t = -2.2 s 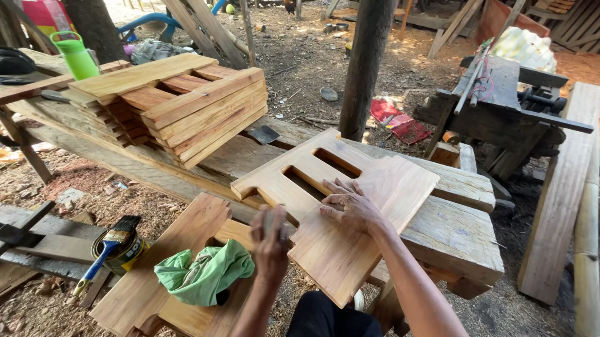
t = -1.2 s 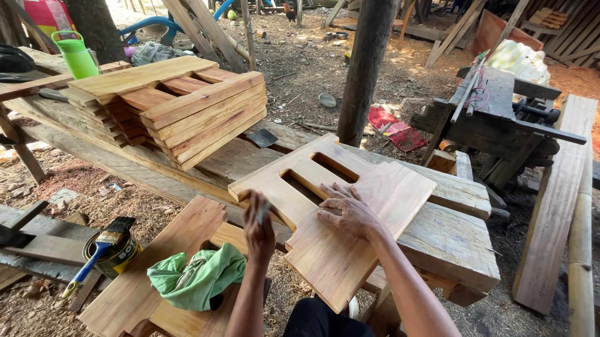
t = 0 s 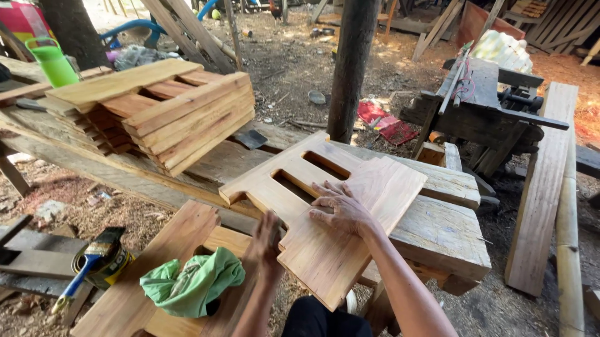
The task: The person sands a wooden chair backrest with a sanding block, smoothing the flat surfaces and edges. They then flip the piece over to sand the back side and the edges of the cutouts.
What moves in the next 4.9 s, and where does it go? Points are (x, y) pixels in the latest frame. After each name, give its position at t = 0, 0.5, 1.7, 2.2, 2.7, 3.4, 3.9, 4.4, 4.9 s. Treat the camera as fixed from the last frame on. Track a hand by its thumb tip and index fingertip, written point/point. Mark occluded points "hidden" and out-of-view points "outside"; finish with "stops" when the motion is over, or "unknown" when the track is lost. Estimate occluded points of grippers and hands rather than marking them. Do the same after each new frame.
slotted wooden chair backrest: (328, 206) (331, 206) hidden hidden (321, 175) (336, 202) (326, 200) (319, 200) (318, 199)
gray sandpaper pad: (275, 232) (249, 206) (257, 189) (270, 202) (284, 219) (264, 210) (269, 223) (270, 222) (246, 199)
left hand: (277, 227)/(271, 212) (255, 208)/(258, 196) (266, 200)/(269, 191) (269, 205)/(275, 195) (287, 225)/(290, 205) (269, 217)/(271, 201) (271, 226)/(272, 209) (267, 220)/(265, 204) (256, 204)/(251, 190)

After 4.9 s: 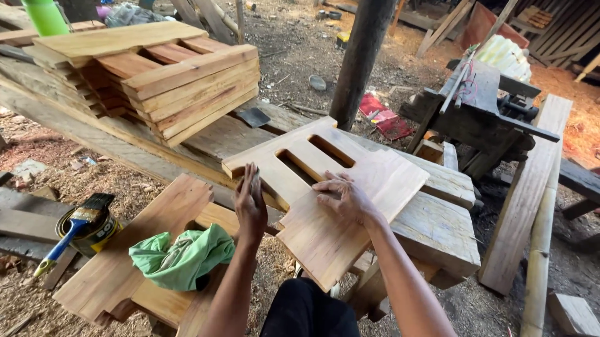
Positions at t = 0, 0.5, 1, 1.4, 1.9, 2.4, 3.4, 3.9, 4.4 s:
slotted wooden chair backrest: (328, 189) (328, 190) (330, 192) (332, 190) (337, 197) (340, 195) (337, 193) (334, 196) (345, 212)
gray sandpaper pad: (254, 182) (259, 188) (276, 202) (265, 199) (255, 208) (268, 216) (254, 189) (289, 241) (258, 235)
left hand: (264, 188)/(261, 173) (262, 188)/(254, 171) (271, 198)/(275, 183) (265, 204)/(267, 190) (284, 212)/(306, 200) (302, 228)/(318, 217) (287, 191)/(288, 186) (313, 251)/(309, 223) (263, 244)/(259, 215)
right hand: (318, 202)/(315, 190) (317, 200)/(315, 188) (317, 200)/(315, 189) (318, 201)/(316, 189) (341, 264)/(336, 238) (330, 294)/(337, 249) (331, 274)/(339, 238) (375, 244)/(372, 206) (369, 257)/(367, 235)

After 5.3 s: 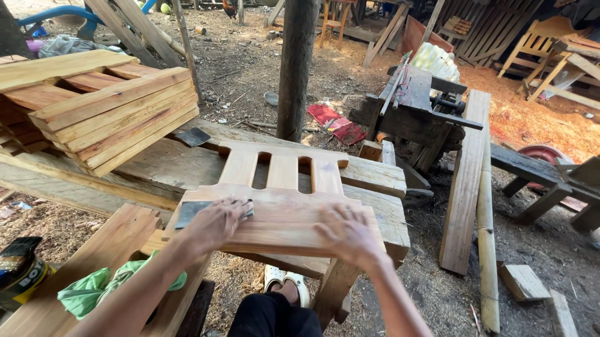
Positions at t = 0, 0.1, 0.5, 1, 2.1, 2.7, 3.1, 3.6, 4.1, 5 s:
gray sandpaper pad: (201, 213) (199, 213) (210, 176) (214, 162) (213, 167) (210, 188) (205, 190) (206, 197) (198, 214) (219, 201)
left hand: (234, 209)/(246, 200) (238, 211)/(249, 202) (248, 185)/(250, 184) (247, 185)/(249, 185) (246, 189)/(250, 187) (249, 200)/(250, 195) (248, 205)/(245, 204) (249, 207)/(241, 207) (245, 208)/(241, 212) (258, 192)/(254, 200)
right hand: (314, 228)/(322, 209) (332, 223)/(338, 201) (323, 222)/(332, 198) (322, 221)/(331, 198) (320, 219)/(331, 196) stops

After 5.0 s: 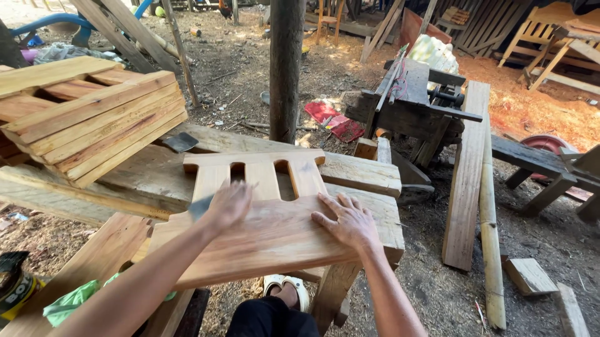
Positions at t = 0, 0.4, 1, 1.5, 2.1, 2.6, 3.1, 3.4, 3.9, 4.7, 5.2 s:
slotted wooden chair backrest: (262, 214) (259, 214) (265, 216) (271, 207) stops
gray sandpaper pad: (206, 206) (193, 219) (206, 206) (219, 190) (227, 178) (215, 189) (223, 177) (215, 201) (213, 187) (210, 164) (208, 154)
left hand: (247, 195)/(243, 203) (238, 214)/(242, 200) (251, 203)/(250, 190) (262, 189)/(259, 189) (262, 169)/(261, 178) (256, 184)/(248, 195) (257, 174)/(254, 180) (256, 191)/(254, 193) (251, 187)/(247, 196) (237, 179)/(245, 179) (236, 168)/(247, 163)
right hand: (312, 217)/(322, 194) (314, 216)/(324, 196) (312, 290)/(312, 231) (299, 268)/(316, 226) (316, 254)/(317, 201) stops

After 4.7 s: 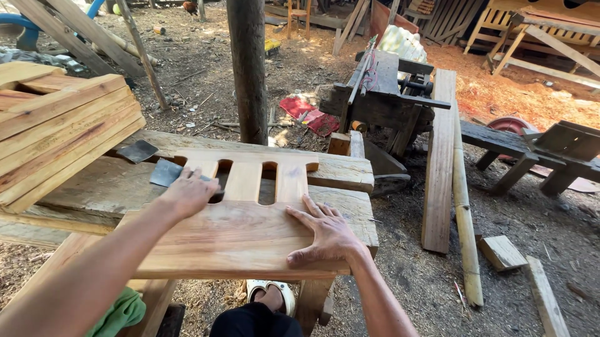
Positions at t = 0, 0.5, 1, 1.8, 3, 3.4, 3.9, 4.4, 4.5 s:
gray sandpaper pad: (172, 175) (169, 163) (153, 211) (221, 169) (213, 185) (254, 182) (240, 197) (225, 214) (234, 211)
left hand: (204, 189)/(213, 188) (202, 177)/(215, 170) (208, 214)/(220, 205) (251, 201)/(247, 202) (246, 207)/(258, 198) (270, 191)/(269, 193) (287, 176)/(286, 178) (274, 212)/(271, 212) (281, 203)/(277, 203)
right hand: (291, 268)/(289, 209) (291, 267)/(289, 210) (284, 258)/(302, 202) (284, 257)/(305, 202) stops

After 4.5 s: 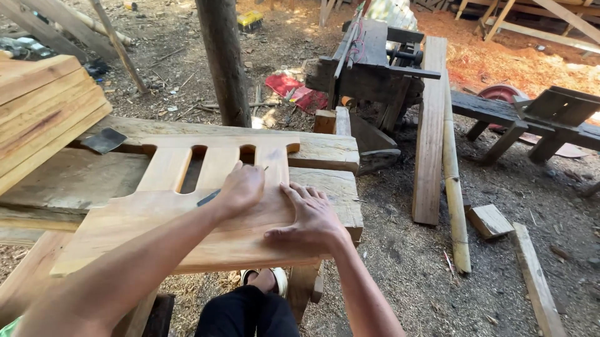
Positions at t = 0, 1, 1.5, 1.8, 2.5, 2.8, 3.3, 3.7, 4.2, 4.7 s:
slotted wooden chair backrest: (210, 206) (183, 219) (144, 205) (170, 197) (178, 196) (172, 200) (179, 193) (180, 194) (184, 189) (189, 188)
gray sandpaper pad: (212, 197) (62, 297) (182, 295) (166, 278) (188, 275) (219, 275) (50, 215) (144, 257) (41, 193) (89, 217)
left hand: (261, 186)/(257, 187) (87, 295)/(38, 275) (184, 300)/(151, 276) (180, 281)/(141, 259) (201, 277)/(158, 256) (243, 285)/(202, 256) (64, 205)/(3, 197) (134, 247)/(92, 234) (40, 179)/(18, 188) (93, 204)/(57, 217)
right hand: (264, 241)/(287, 183) (291, 263)/(269, 229) (216, 258)/(173, 241) (179, 206)/(196, 171) (185, 208)/(195, 182) (186, 206)/(190, 185) (190, 203)/(194, 188) (190, 203)/(193, 186) (193, 199)/(195, 183) (192, 198)/(195, 182)

